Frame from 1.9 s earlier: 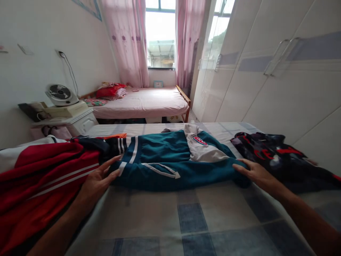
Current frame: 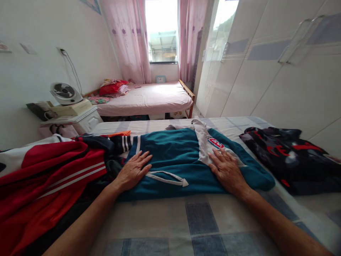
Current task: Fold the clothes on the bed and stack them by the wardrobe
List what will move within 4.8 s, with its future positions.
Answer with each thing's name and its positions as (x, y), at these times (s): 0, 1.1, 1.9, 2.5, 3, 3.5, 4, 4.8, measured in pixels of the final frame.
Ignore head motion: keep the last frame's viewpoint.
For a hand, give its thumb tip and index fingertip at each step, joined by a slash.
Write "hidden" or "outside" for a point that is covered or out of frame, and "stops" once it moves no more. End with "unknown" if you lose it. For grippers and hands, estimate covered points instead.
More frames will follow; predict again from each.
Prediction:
teal jacket with gray sleeves and letter A: (184, 162) (185, 160) (192, 164) (184, 169) (183, 170) (185, 169) (184, 168) (181, 165)
left hand: (151, 165)/(153, 155) (207, 132)/(207, 129) (162, 154)/(167, 147) (153, 157)/(156, 148) (137, 155)/(142, 150) (128, 176)/(140, 168) (134, 190)/(146, 174) (149, 138)/(149, 131)
right hand: (210, 163)/(207, 154) (212, 164)/(210, 168) (213, 171)/(206, 166) (233, 174)/(231, 167) (231, 175)/(226, 174) (246, 171)/(241, 169) (244, 169)/(235, 158) (206, 126)/(206, 121)

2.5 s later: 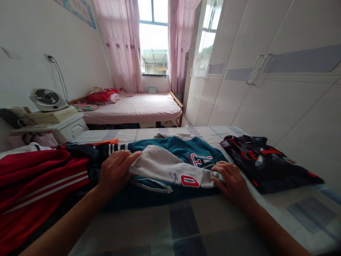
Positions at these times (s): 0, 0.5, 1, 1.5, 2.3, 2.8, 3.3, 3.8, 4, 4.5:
left hand: (138, 163)/(142, 154) (123, 163)/(129, 157) (112, 185)/(125, 176) (117, 198)/(131, 181) (137, 146)/(137, 139) (131, 145)/(133, 144) (120, 170)/(134, 164) (136, 166)/(133, 154) (135, 165)/(133, 153) (132, 163)/(137, 152)
right hand: (212, 177)/(211, 171) (210, 178)/(207, 177) (223, 173)/(219, 172) (221, 172)/(213, 163) (191, 134)/(191, 130) (188, 126)/(188, 127) (203, 152)/(195, 146) (158, 148)/(159, 151) (170, 133)/(169, 135) (186, 174)/(169, 169)

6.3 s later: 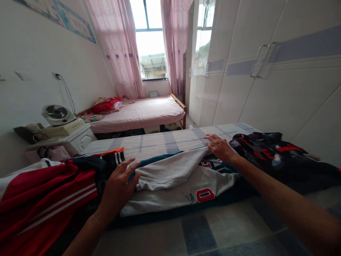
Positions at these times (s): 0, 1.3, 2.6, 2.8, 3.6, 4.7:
teal jacket with gray sleeves and letter A: (176, 185) (182, 182) (147, 186) (145, 187) (174, 186) (172, 183)
left hand: (141, 175)/(141, 163) (196, 181)/(190, 167) (122, 212)/(126, 206) (124, 195)/(126, 190) (145, 181)/(145, 183) (140, 173)/(138, 169)
right hand: (208, 144)/(204, 139) (252, 177)/(250, 174) (164, 154)/(166, 156) (164, 156)/(164, 156) (193, 161)/(191, 159) (180, 153)/(177, 149)

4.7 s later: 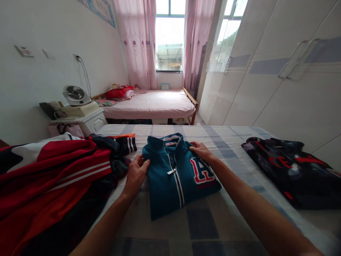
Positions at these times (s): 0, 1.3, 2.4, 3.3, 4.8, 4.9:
teal jacket with gray sleeves and letter A: (180, 174) (180, 177) (176, 172) (179, 176) outside outside
left hand: (152, 159)/(149, 155) (171, 159)/(171, 151) (177, 206)/(185, 191) (156, 192)/(154, 174) (171, 180)/(172, 177) (171, 181)/(173, 178)
right hand: (190, 147)/(188, 143) (182, 152)/(181, 146) (175, 168)/(174, 169) (204, 158)/(208, 151) (327, 91)/(329, 88) (340, 113)/(338, 112)

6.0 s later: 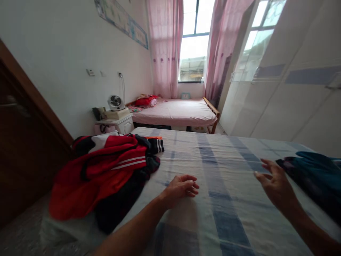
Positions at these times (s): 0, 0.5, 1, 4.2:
red track jacket with black and white panels: (112, 155) (113, 154) (154, 147) (212, 182)
left hand: (197, 182)/(198, 180) (107, 153)/(106, 148) (205, 151)/(207, 151) (185, 193)/(180, 175)
right hand: (258, 171)/(262, 160) (233, 177)/(231, 169) (233, 177)/(230, 170) (272, 176)/(267, 177)

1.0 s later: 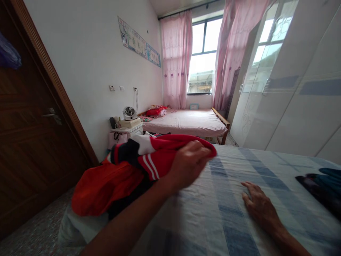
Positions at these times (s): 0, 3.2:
red track jacket with black and white panels: (165, 153) (217, 194)
left hand: (211, 159)/(213, 159) (193, 202)/(187, 184)
right hand: (245, 191)/(241, 183) (288, 192)/(283, 193)

